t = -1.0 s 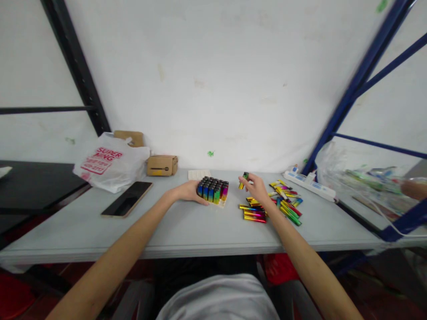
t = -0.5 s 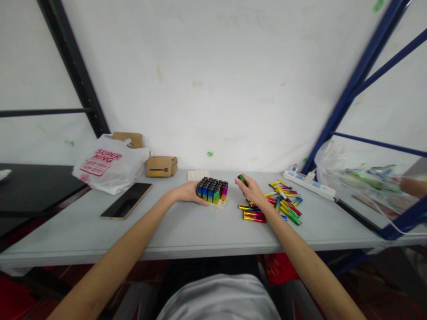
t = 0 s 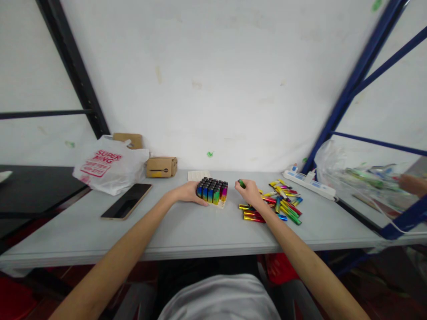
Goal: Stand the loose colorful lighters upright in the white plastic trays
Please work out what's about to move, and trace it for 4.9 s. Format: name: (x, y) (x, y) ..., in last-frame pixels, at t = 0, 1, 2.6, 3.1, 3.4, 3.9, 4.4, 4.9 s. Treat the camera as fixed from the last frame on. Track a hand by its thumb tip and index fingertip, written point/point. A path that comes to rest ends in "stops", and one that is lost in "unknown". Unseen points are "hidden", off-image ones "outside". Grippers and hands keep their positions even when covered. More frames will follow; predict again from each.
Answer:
green and gold lighter: (242, 184) (226, 197) (223, 196) (223, 196) (223, 196) (223, 196) (223, 196) hidden
magenta and gold lighter: hidden hidden (243, 180) (244, 181) (246, 181) (246, 183) (237, 182) (226, 196)
right hand: (235, 183)/(242, 190) (224, 194)/(232, 201) (241, 181)/(241, 178) unknown

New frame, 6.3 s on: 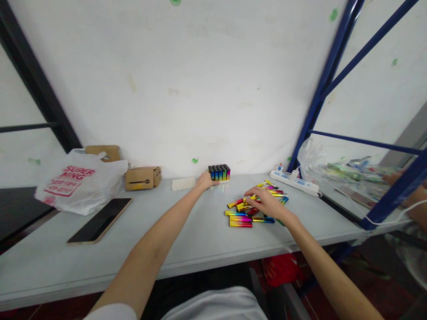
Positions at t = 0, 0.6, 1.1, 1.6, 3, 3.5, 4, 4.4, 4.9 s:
white plastic slotted tray: (184, 184) (187, 190) (217, 204) (215, 204) (215, 205) (213, 205) (212, 206) (215, 204) (210, 201)
red and gold lighter: (235, 204) (230, 198) (221, 180) (222, 188) (220, 185) (208, 195) (206, 193) (205, 193) (198, 192)
left hand: (222, 183)/(217, 176) (181, 198)/(181, 196) (211, 214)/(212, 192) (209, 215)/(205, 202) (208, 217)/(204, 203) (209, 216)/(205, 203) (208, 216)/(204, 204) (209, 216)/(204, 203) (202, 212)/(197, 203)
right hand: (247, 199)/(245, 198) (230, 202)/(230, 200) (218, 178)/(221, 179) (215, 183)/(221, 192) (215, 186)/(217, 191) (209, 194)/(211, 199) (205, 197)/(208, 199) (226, 203)/(225, 204) (229, 212)/(230, 210)

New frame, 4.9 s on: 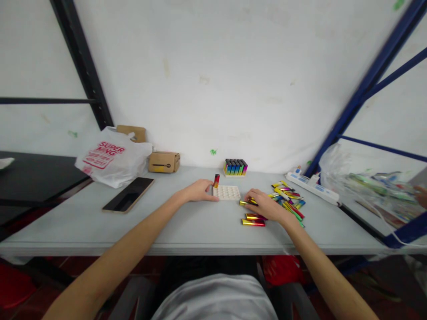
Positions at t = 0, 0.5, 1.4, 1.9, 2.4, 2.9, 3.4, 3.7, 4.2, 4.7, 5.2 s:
blue and gold lighter: (249, 204) (237, 176) (244, 179) (232, 183) (225, 185) (221, 183) (220, 184) stops
magenta and gold lighter: (256, 217) (256, 217) (256, 217) (256, 217) (256, 217) (256, 217) (256, 217) (255, 214) (243, 179) (237, 183) (238, 181)
right hand: (245, 205)/(245, 203) (229, 177)/(234, 178) (238, 175)/(242, 184) (226, 181)/(229, 187) (223, 184)/(225, 188) (220, 191)/(224, 193) (247, 212)/(242, 207) (251, 216)/(250, 217) (242, 176)/(239, 180) (234, 176)/(233, 182) (231, 178)/(236, 189)

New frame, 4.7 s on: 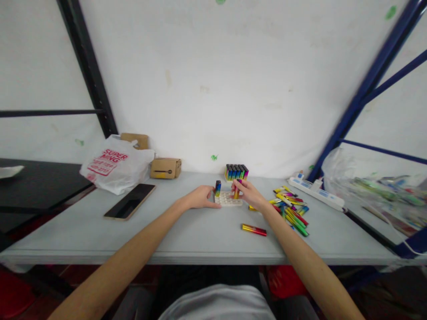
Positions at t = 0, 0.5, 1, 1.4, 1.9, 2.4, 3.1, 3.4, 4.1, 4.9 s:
magenta and gold lighter: (237, 189) (238, 187) (235, 186) (228, 193) (220, 193) stops
red and gold lighter: (254, 229) (254, 229) (254, 229) (254, 229) (254, 229) (254, 229) (230, 176) (236, 183) (234, 185) (231, 186)
right hand: (234, 181)/(233, 188) (232, 184)/(237, 195) (230, 185)/(231, 191) (225, 188)/(228, 194) (218, 192)/(222, 191) (253, 230)/(251, 223) (235, 170)/(231, 172) (233, 176)/(230, 176) unknown

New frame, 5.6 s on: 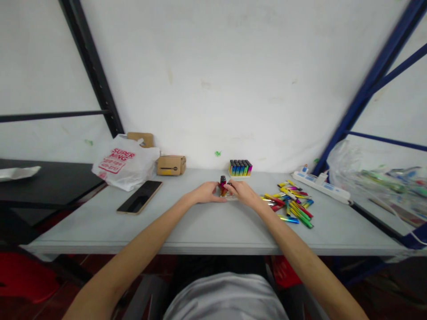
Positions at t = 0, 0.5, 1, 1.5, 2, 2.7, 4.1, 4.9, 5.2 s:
red and gold lighter: hidden hidden hidden hidden hidden (260, 172) (242, 182) (235, 181) (227, 192)
right hand: (224, 186)/(227, 191) (226, 188)/(229, 189) (226, 191)/(227, 189) (231, 186)/(234, 191) (278, 200)/(275, 193) (259, 172)/(257, 173) (235, 178)/(240, 187) (231, 180)/(234, 187) (226, 189)/(232, 195)

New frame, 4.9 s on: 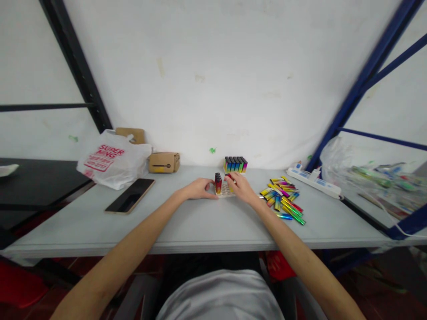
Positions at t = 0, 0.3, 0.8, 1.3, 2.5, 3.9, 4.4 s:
red and gold lighter: (230, 179) (222, 189) (222, 188) (219, 189) (211, 189) (212, 188) (215, 191)
gold metallic lighter: hidden hidden hidden hidden (249, 183) (237, 175) (228, 182)
right hand: (225, 178)/(229, 184) (221, 186)/(227, 192) (221, 189)/(225, 191) (225, 189)/(230, 190) (250, 187)/(249, 186) (231, 172)/(234, 180) (226, 176)/(229, 184)

